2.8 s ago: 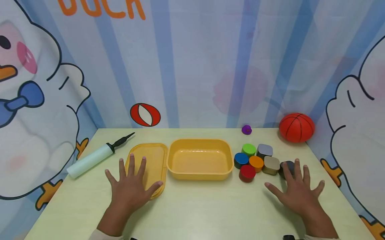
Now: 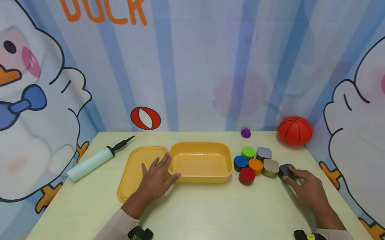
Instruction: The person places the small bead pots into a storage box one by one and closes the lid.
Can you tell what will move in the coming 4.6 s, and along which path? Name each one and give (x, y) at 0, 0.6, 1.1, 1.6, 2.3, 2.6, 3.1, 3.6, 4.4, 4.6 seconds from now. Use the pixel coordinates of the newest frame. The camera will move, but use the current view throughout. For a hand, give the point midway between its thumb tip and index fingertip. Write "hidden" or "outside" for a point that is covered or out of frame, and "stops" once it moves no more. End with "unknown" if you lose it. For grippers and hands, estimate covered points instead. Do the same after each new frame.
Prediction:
dark gray square bead pot: (288, 172) (293, 170) (287, 159) (265, 152) (236, 148) (226, 147) (215, 146) (202, 148) (189, 154) (187, 155)
right hand: (279, 168) (283, 165) (279, 156) (259, 150) (233, 147) (224, 146) (213, 145) (202, 145) (190, 151) (187, 151)

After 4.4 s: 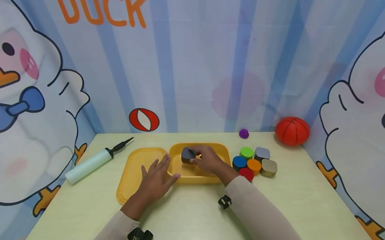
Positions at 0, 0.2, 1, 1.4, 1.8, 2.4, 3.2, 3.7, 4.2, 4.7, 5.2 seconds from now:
dark gray square bead pot: (188, 155) (186, 156) (180, 158) stops
right hand: (189, 152) (186, 152) (181, 155) (180, 155) (179, 155) (184, 153) (203, 151) (221, 150) (238, 152) (250, 156) (259, 156)

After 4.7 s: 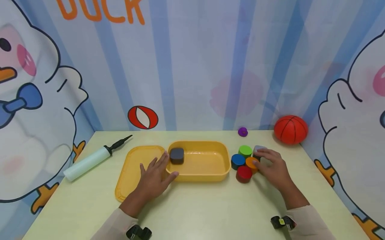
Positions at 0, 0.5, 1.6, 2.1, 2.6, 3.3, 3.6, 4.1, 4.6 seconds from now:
beige square bead pot: (267, 166) (267, 166) (267, 166) (267, 166) (268, 166) (267, 159) (261, 155) (249, 154) (235, 150)
right hand: (249, 154) (258, 154) (261, 160) (261, 162) (262, 161) (266, 154) (258, 152) (247, 151) (235, 148)

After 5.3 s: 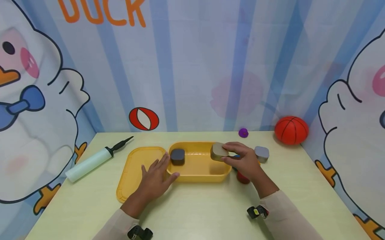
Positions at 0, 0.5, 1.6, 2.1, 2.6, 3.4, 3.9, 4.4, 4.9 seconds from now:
beige square bead pot: (220, 152) (206, 154) (189, 164) (185, 166) (182, 167) (176, 167) stops
right hand: (220, 149) (208, 152) (191, 161) (187, 164) (186, 165) (184, 163) (190, 158) (209, 150) (229, 145)

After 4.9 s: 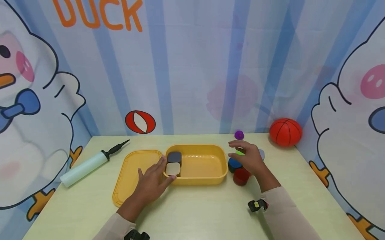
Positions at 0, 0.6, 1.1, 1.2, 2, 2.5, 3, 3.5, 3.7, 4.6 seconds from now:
lavender square bead pot: (262, 155) (262, 155) (262, 155) (262, 155) (257, 155) (257, 155) (258, 156) (259, 150) (257, 149) (239, 147)
right hand: (226, 147) (243, 145) (251, 148) (252, 148) (251, 153) (252, 153) (253, 152) (255, 148) (254, 147) (238, 145)

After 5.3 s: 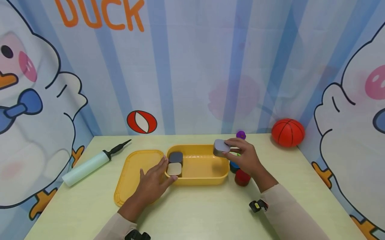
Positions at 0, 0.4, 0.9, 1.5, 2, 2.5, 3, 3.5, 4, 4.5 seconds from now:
lavender square bead pot: (221, 148) (213, 149) (202, 151) (196, 154) (193, 157) (190, 158) stops
right hand: (221, 145) (213, 146) (203, 148) (197, 151) (195, 154) stops

